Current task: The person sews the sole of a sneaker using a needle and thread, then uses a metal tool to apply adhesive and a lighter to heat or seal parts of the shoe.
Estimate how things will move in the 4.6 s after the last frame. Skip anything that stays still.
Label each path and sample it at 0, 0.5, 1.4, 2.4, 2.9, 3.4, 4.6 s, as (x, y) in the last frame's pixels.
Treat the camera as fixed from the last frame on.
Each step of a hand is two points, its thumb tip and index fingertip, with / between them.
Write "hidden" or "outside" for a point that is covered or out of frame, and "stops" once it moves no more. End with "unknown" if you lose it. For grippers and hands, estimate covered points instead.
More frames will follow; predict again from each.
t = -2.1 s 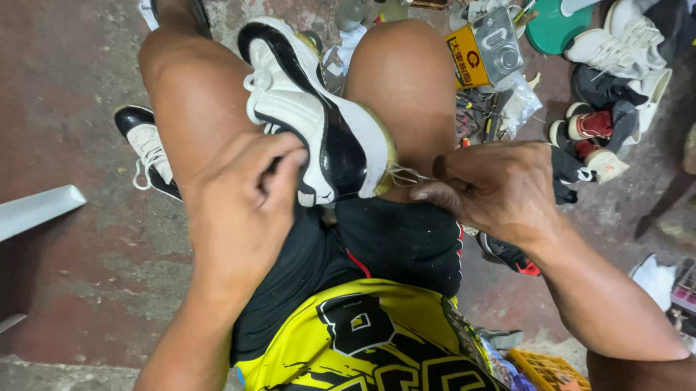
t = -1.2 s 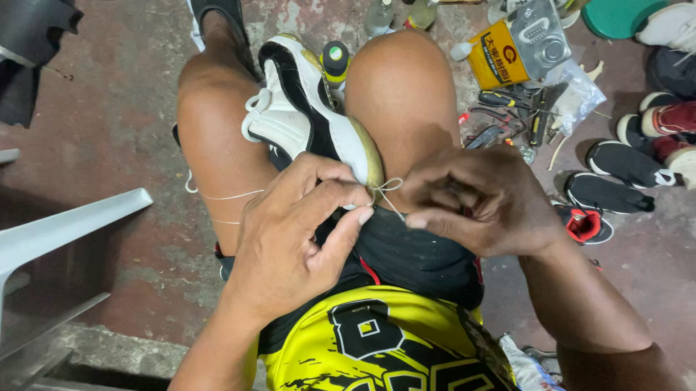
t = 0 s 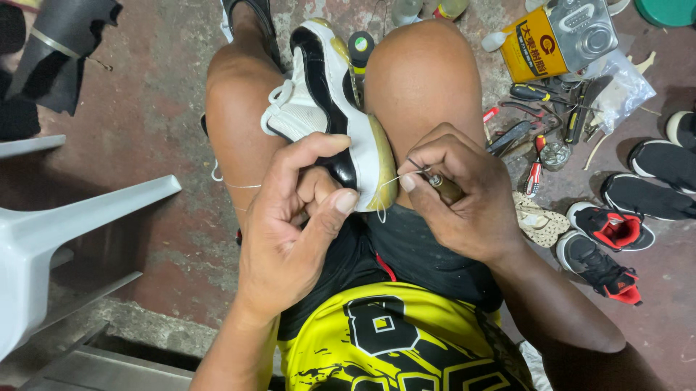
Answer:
wooden-handled stitching awl: (438, 182) (440, 182) (418, 182) (437, 182) (420, 178) (419, 177) (465, 243)
white sewing thread: (245, 186) (254, 183) (270, 183) (266, 185) (264, 184) (271, 184) (270, 183)
left hand: (344, 200)/(336, 153) (338, 195)/(354, 147) (424, 246)/(388, 140) (395, 239)/(376, 145) (382, 263)/(354, 172) (380, 277)/(359, 184) (409, 262)/(379, 167)
right hand: (404, 177)/(413, 170) (406, 181)/(414, 173) (383, 195)/(374, 170) (405, 180)/(395, 169) (388, 197)/(376, 183) (384, 203)/(394, 195) (480, 236)/(483, 215)

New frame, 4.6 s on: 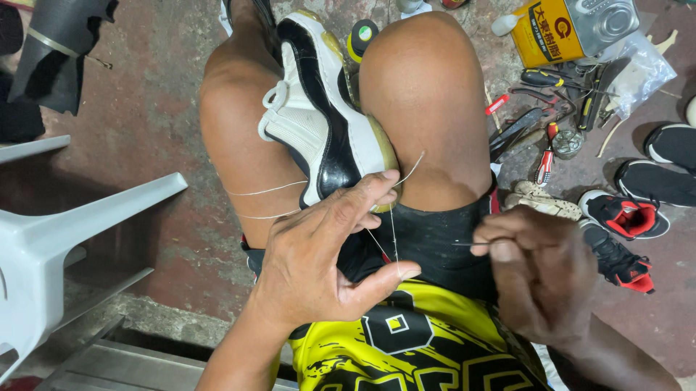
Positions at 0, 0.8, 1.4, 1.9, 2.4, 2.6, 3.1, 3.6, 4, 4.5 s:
white and black sneaker with yellowed sole: (328, 114) (324, 112) (329, 120) (324, 121) (330, 121) (335, 124) (328, 129) (332, 123) stops
wooden-handled stitching awl: (474, 243) (445, 225) (423, 211) (420, 218) (423, 217) (422, 215) (431, 205) (449, 211) (475, 214) (457, 203)
white sewing thread: (270, 190) (267, 190) (290, 217) (283, 213) (253, 206) (251, 201) (220, 169) (223, 171) stops
left hand: (417, 267)/(383, 170) (405, 244)/(385, 185) (302, 212)/(283, 222) (253, 213)/(230, 251) (182, 203)/(173, 242) (171, 188)/(164, 223) (320, 197)/(324, 184) (327, 185)/(325, 181) (331, 180)/(310, 186) (326, 184)/(307, 187)
right hand: (490, 236)/(492, 215) (377, 242)/(398, 169) (360, 228)/(405, 169) (364, 225)/(401, 179) (368, 225)/(408, 177) (366, 223)/(409, 171) (377, 216)/(418, 156) (412, 238)/(454, 136) (448, 241)/(468, 149) (418, 198)/(432, 197)

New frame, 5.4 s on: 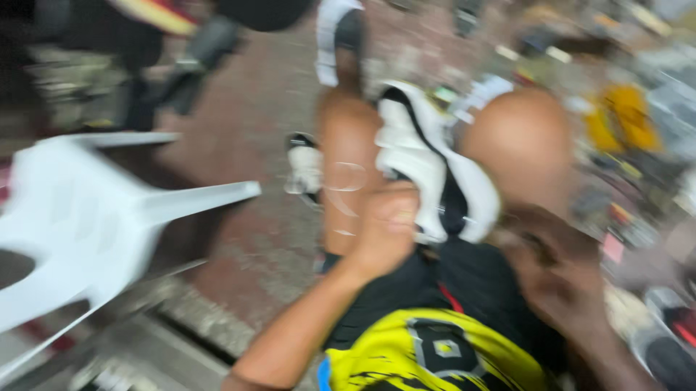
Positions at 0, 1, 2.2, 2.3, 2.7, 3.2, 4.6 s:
white and black sneaker with yellowed sole: (433, 165) (464, 170) (430, 152) (422, 152) (401, 153) (364, 150) (422, 115)
wooden-handled stitching awl: hidden hidden (610, 227) (581, 230) (512, 226) (519, 206) hidden
white sewing thread: (346, 185) (374, 180) (351, 156) (341, 155) (329, 149) (295, 149) (327, 154)
left hand: (410, 218)/(397, 219) (442, 224)/(435, 224) (410, 202)/(425, 200) (404, 207)/(414, 198) (379, 215)/(387, 201) (344, 202)/(351, 189) (406, 152)/(406, 150)
right hand: (511, 243)/(511, 229) (502, 203)/(507, 201) (637, 206)/(620, 195) (597, 214)/(583, 205) (516, 210)/(509, 204) (534, 208)/(529, 207) (669, 190)/(679, 192)

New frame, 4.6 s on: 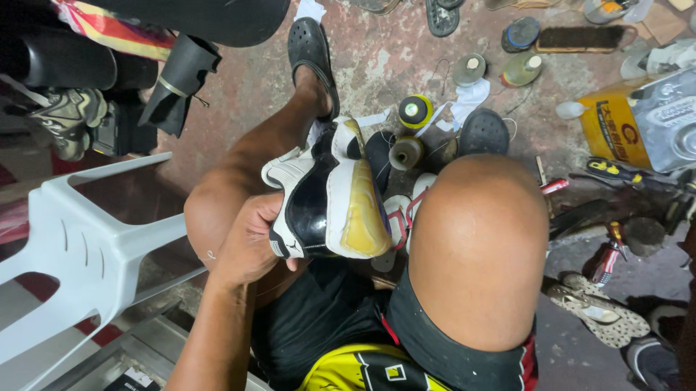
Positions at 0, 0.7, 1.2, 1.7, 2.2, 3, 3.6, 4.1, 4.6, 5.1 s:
white and black sneaker with yellowed sole: (324, 193) (337, 221) (331, 260) (324, 250) (323, 245) (319, 242) (337, 213) (353, 225) (331, 220) (309, 229)
white sewing thread: (211, 256) (243, 277) (273, 296) (276, 287) (278, 286) (278, 285) (280, 278) (282, 272) stops
curved metal cobbler's knife: hidden (640, 209) (632, 199) (529, 237) (428, 280) (417, 287) (597, 251) (628, 267) (580, 239) (586, 229)
left hand: (312, 233)/(314, 228) (310, 282)/(314, 278) (324, 358)/(278, 339) (364, 338)/(343, 338) (342, 337)/(340, 333) (340, 338)/(339, 335) (308, 262)/(311, 248) (370, 312)/(369, 297) (344, 311)/(351, 291) (315, 285)/(314, 274)
right hand: (681, 201)/(694, 203) (623, 275)/(627, 272) (607, 351)/(609, 321) (562, 370)/(557, 328) outside/(488, 349) outside/(470, 353) outside/(647, 345) outside/(681, 296) (609, 273)/(592, 249) (591, 259)/(586, 247)

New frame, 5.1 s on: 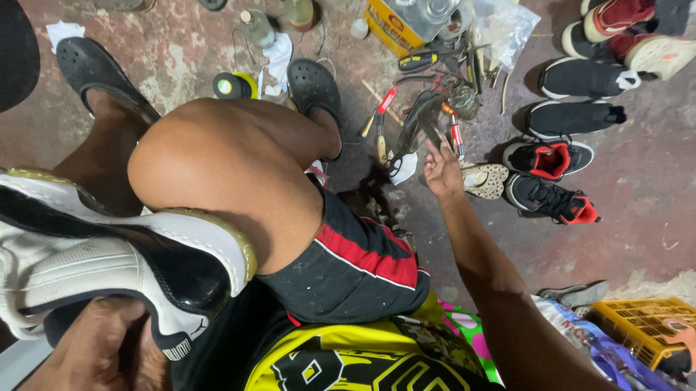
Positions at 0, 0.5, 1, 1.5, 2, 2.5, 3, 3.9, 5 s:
white and black sneaker with yellowed sole: (109, 261) (114, 258) (140, 236) (132, 237) (60, 249) (50, 242) (72, 263) (63, 353) (62, 353)
white sewing thread: (46, 321) (46, 321) (46, 321) (46, 321) (46, 321) (46, 321) outside hidden hidden
curved metal cobbler's knife: (428, 117) (425, 90) (416, 83) stops
large dark metal scissors: (405, 139) (405, 139) (396, 134) (384, 146) (326, 128) hidden outside (434, 213) (245, 341)
left hand: (156, 307)/(147, 298) (142, 324)/(129, 315) (182, 317)/(171, 309) (197, 301)/(179, 280) (230, 292)/(208, 269) (208, 307)/(188, 300) outside (183, 381)/(205, 372) (173, 377)/(194, 370)
right hand: (444, 138)/(438, 131) (438, 111)/(425, 115) (386, 160)/(400, 161) (392, 161)/(390, 160) (368, 177)/(372, 175) (250, 249)/(275, 224) (268, 284)/(260, 270) (539, 232)/(526, 196) (387, 349)/(348, 302)

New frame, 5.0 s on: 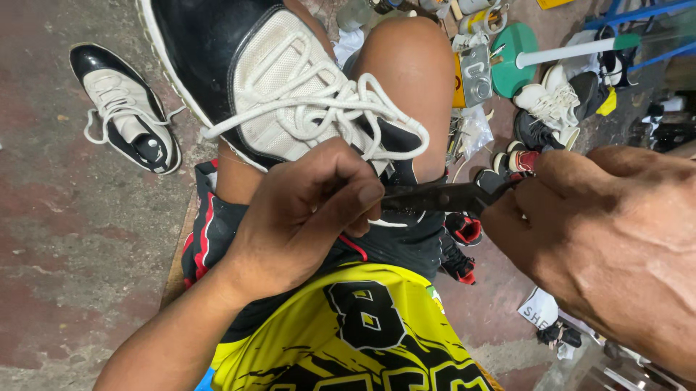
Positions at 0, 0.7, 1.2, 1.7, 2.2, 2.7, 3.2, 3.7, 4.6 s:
white and black sneaker with yellowed sole: (288, 92) (283, 93) (242, 87) (301, 107) (305, 100) (339, 54) (314, 43) (370, 73) (307, 13)
large dark metal scissors: (451, 198) (458, 205) (527, 154) (415, 188) hidden hidden hidden hidden (470, 197)
left hand: (371, 191)/(365, 202) (295, 192)/(291, 206) (414, 253)/(386, 216) (313, 190)/(292, 166) (208, 150)/(218, 117) (234, 6)/(285, 13) (205, 64)/(241, 34) (245, 126)/(275, 101) (199, 66)/(270, 47)
right hand: (546, 250)/(530, 211) (556, 254)/(547, 223) (529, 206)/(532, 196) (403, 193)/(397, 197) (374, 185)/(370, 189) (393, 184)/(390, 187) (526, 158)/(512, 161) (422, 160)/(395, 86) (341, 145)/(347, 91)

